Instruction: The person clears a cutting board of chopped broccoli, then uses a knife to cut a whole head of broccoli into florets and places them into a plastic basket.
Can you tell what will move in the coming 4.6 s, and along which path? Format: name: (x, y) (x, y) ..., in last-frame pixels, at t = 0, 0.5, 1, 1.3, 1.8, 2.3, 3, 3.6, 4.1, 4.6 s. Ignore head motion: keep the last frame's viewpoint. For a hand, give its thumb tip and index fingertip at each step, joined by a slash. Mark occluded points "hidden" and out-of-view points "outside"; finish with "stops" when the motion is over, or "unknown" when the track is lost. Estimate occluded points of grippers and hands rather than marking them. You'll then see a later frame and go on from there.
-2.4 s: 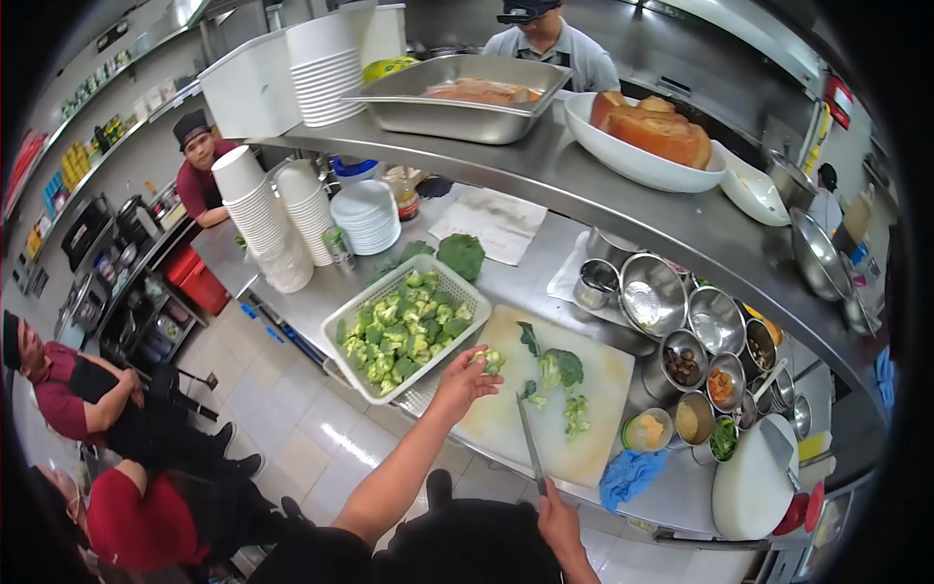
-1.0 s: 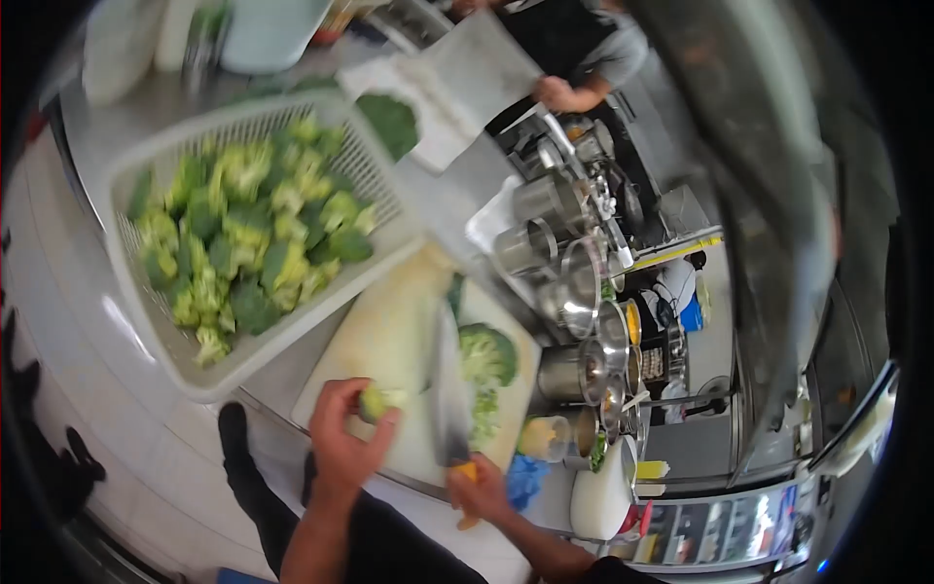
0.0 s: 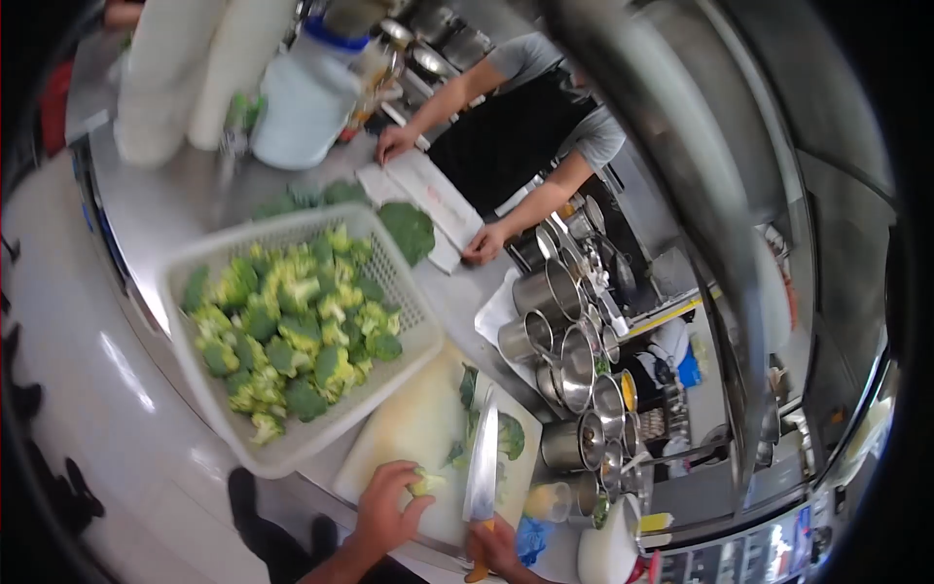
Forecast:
chef's knife with orange handle: (482, 482) (482, 482) (486, 502) (485, 537) (472, 532) (458, 535) (503, 537) (480, 512) (508, 527) (508, 529)
broccoli head: (506, 435) (506, 435) (506, 435) (506, 435) (506, 435) (506, 435) (496, 433) (488, 428) (481, 433) (485, 436)
broccoli floret: (423, 482) (466, 371) (475, 449) (416, 449) (418, 452) hidden hidden hidden hidden hidden
left hand: (432, 493)/(420, 476) (482, 409)/(441, 334) (482, 460)/(477, 414) (415, 457)/(423, 430) (417, 456)/(427, 432) (499, 417)/(520, 381) (470, 430)/(477, 411) (463, 431)/(471, 406) (455, 442)/(459, 417) (463, 454)/(473, 432)
right hand: (476, 524)/(473, 523) (477, 517)/(473, 523) (491, 535)/(482, 528) (500, 578)/(500, 552) (486, 577)/(487, 550) (471, 568)/(468, 544) (509, 577)/(507, 563) (483, 549)/(482, 547) (513, 564)/(510, 563) (512, 562)/(509, 561)

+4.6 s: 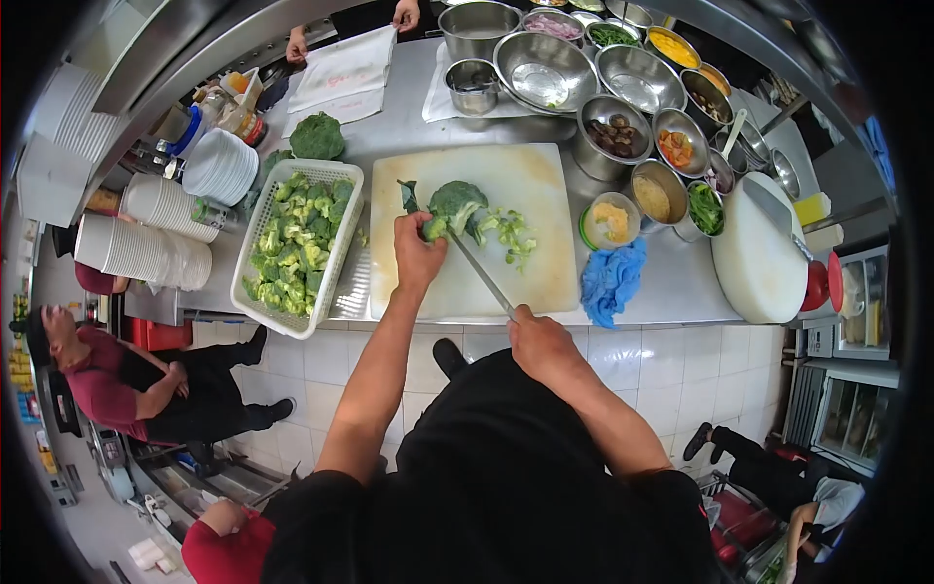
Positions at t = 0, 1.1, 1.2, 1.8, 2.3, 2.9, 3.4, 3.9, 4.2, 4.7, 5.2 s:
chef's knife with orange handle: (492, 286) (501, 322) (499, 315) (488, 290) (436, 255) (454, 291) (505, 290) (484, 262) (494, 269) (464, 298) (453, 311)
broccoli head: (458, 204) (458, 204) (458, 204) (458, 204) (458, 204) (458, 204) (425, 191) stops
broccoli floret: (435, 228) (410, 269) (404, 266) (425, 264) (443, 279) (333, 198) hidden hidden hidden hidden hidden
broccoli floret: hidden hidden hidden hidden hidden hidden hidden (408, 213) (401, 234) (410, 264) hidden
dark green broccoli leaf: (409, 194) hidden hidden hidden (396, 280) (396, 280) (479, 267) stops
left hand: (440, 234)/(427, 214) (408, 271)/(402, 254) (398, 268)/(394, 250) (419, 266)/(418, 247) (445, 284)/(437, 263) (344, 206)/(312, 178) (411, 203)/(401, 197) (417, 211)/(408, 197) (409, 230)/(395, 219) (409, 250)/(398, 250) (304, 237)/(334, 219)
right hand: (511, 322)/(522, 320) (530, 353)/(540, 357) (532, 353)/(541, 355) (504, 321)/(504, 300) (457, 283)/(455, 258) (474, 318)/(484, 305) (536, 327)/(542, 320) (520, 300)/(524, 297) (528, 299)/(534, 295) (490, 330)/(499, 325) (489, 341)/(499, 337)

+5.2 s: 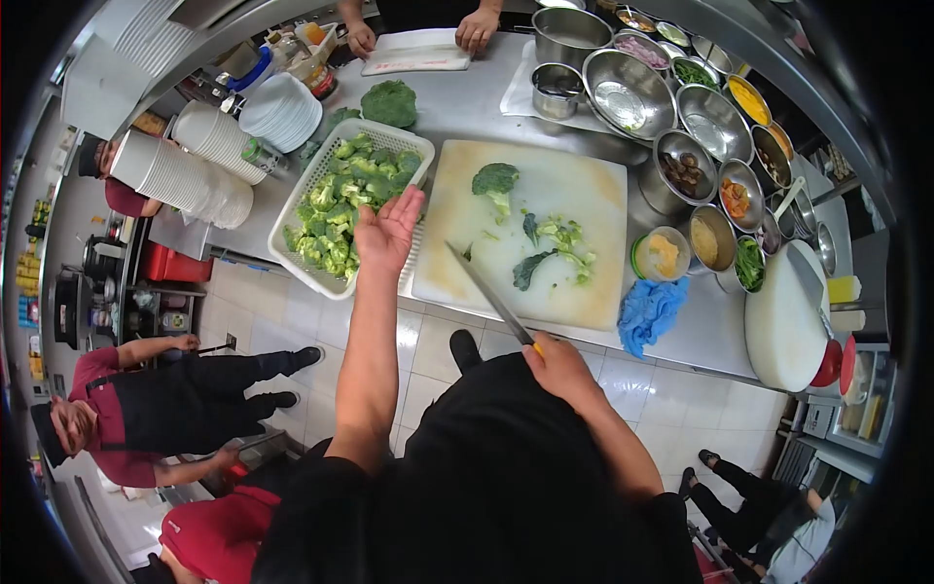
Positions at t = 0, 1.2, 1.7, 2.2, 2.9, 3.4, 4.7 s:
chef's knife with orange handle: (499, 307) (549, 256) (547, 269) (517, 292) stops
broccoli floret: hidden hidden (461, 220) (456, 228) (422, 204) hidden hidden
left hand: (364, 199)/(398, 188) (481, 188)/(486, 172) (457, 209)/(447, 215) (451, 204)/(444, 220) (409, 184)/(411, 189) (491, 184)/(493, 169) (457, 214)/(447, 232)
right hand: (528, 344)/(537, 342) (575, 284)/(583, 285) (573, 309)/(581, 311) (537, 321)/(544, 321) (552, 333)/(557, 329) (539, 323)/(540, 300) (547, 335)/(555, 336)

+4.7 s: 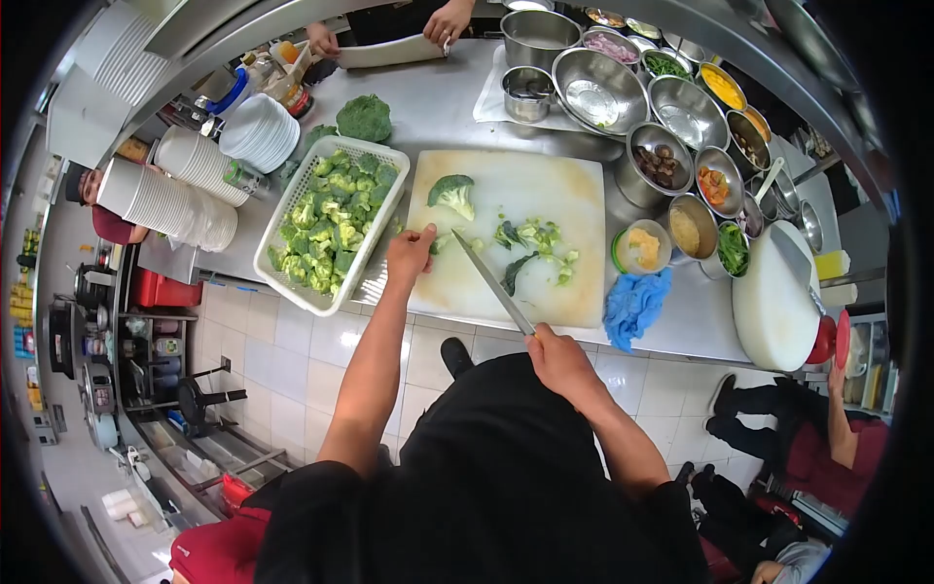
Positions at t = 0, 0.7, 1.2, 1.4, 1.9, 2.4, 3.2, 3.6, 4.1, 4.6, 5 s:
chef's knife with orange handle: (504, 296) (492, 300) (520, 294) (502, 283) (490, 267) (519, 315) (500, 313) (516, 307) (496, 291) (491, 285) (500, 288)
broccoli head: (452, 194) (452, 194) (446, 203) (446, 201) (450, 193) (438, 207) (438, 207) (438, 210) (429, 216) (437, 209) (434, 221)
left hand: (436, 224)/(427, 242) (386, 180)/(346, 162) (435, 209)/(438, 185) (442, 203)/(444, 179) (453, 193)/(455, 178) (450, 258)/(438, 254) (404, 199)/(375, 169) (436, 217)/(433, 191) (428, 224)/(423, 201) (433, 214)/(438, 188) (429, 236)/(433, 199)
right hand: (531, 337)/(539, 337) (523, 340)/(531, 337) (546, 343)/(547, 326) (526, 332)/(529, 313) (507, 312)/(509, 294) (539, 349)/(545, 345) (528, 352)/(534, 348) (538, 340)/(541, 338) (518, 333)/(525, 324) (508, 329)/(516, 325) (520, 324)/(526, 322)

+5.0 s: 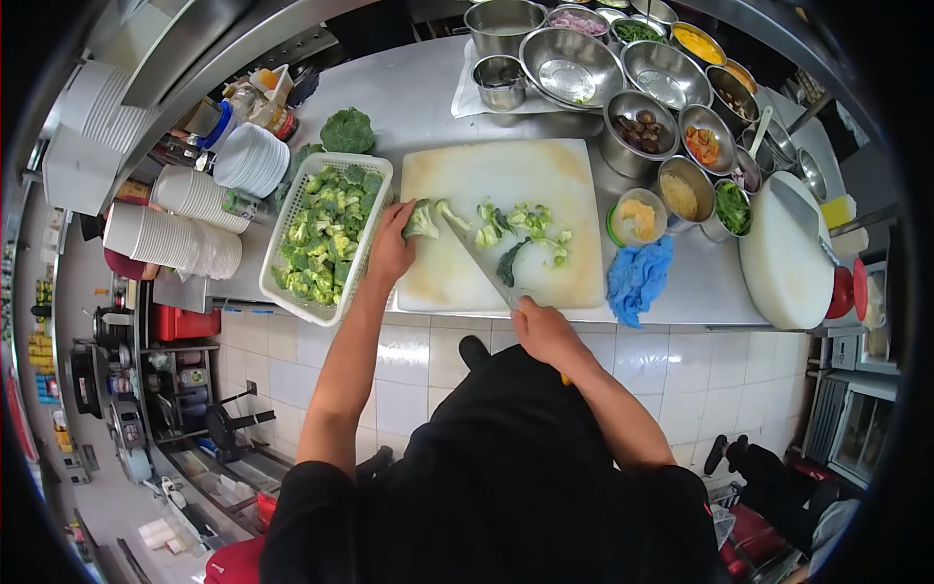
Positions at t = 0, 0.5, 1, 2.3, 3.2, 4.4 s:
chef's knife with orange handle: (493, 277) (489, 291) (493, 278) (486, 286) (497, 292) (476, 297)
broccoli head: (420, 220) (418, 221) (413, 231) (422, 230) (415, 244) (420, 244)
left hand: (419, 235)/(416, 199) (421, 231)/(413, 206) (413, 244)/(405, 211) (428, 236)/(417, 214) (418, 249)/(406, 239) (423, 252)/(414, 238)
right hand: (517, 311)/(524, 308) (517, 331)/(525, 326) (518, 310)/(527, 309) (515, 319)/(524, 316) (527, 326)/(539, 328) (502, 332)/(511, 328)

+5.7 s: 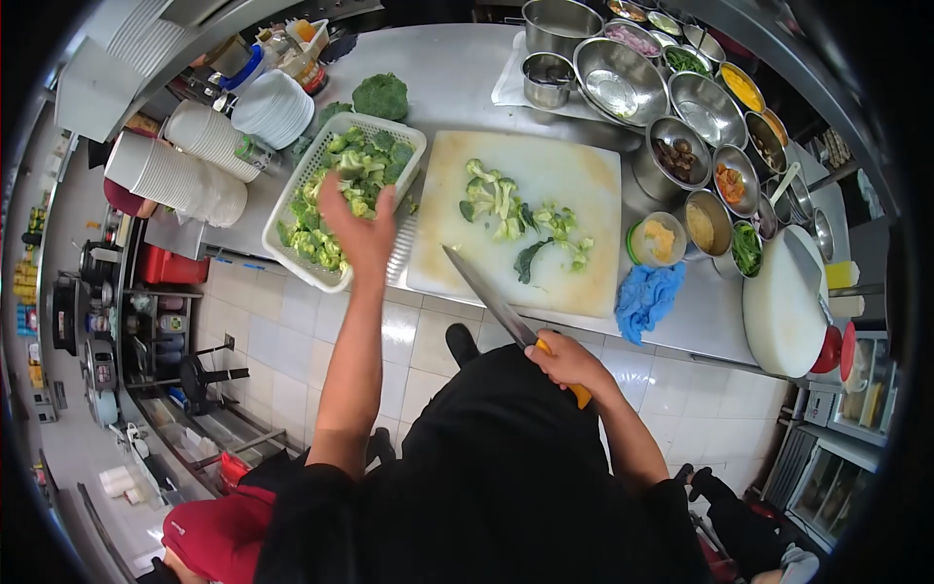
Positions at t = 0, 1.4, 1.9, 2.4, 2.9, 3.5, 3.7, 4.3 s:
chef's knife with orange handle: (505, 314) (498, 304) (515, 281) (521, 300) (506, 296) (522, 282) (522, 279) (528, 296)
broccoli floret: (473, 209) (478, 186) (461, 230) (456, 243) hidden hidden hidden hidden
broccoli floret: (479, 171) (479, 171) (479, 171) (479, 171) (479, 171) (463, 224) (460, 227) (453, 223)
left hand: (390, 185)/(342, 169) (477, 190)/(481, 166) (451, 239)/(460, 226) (460, 254)/(452, 222) (428, 170)/(407, 136) (465, 229)/(461, 212) (462, 233)/(459, 219) (453, 227)/(446, 215)
right hand: (531, 344)/(543, 352) (518, 323)/(513, 310) (541, 328)/(541, 306) (550, 340)/(544, 326) (538, 332)/(532, 328) (550, 332)/(552, 311) (544, 331)/(549, 307) (555, 319)/(545, 321)

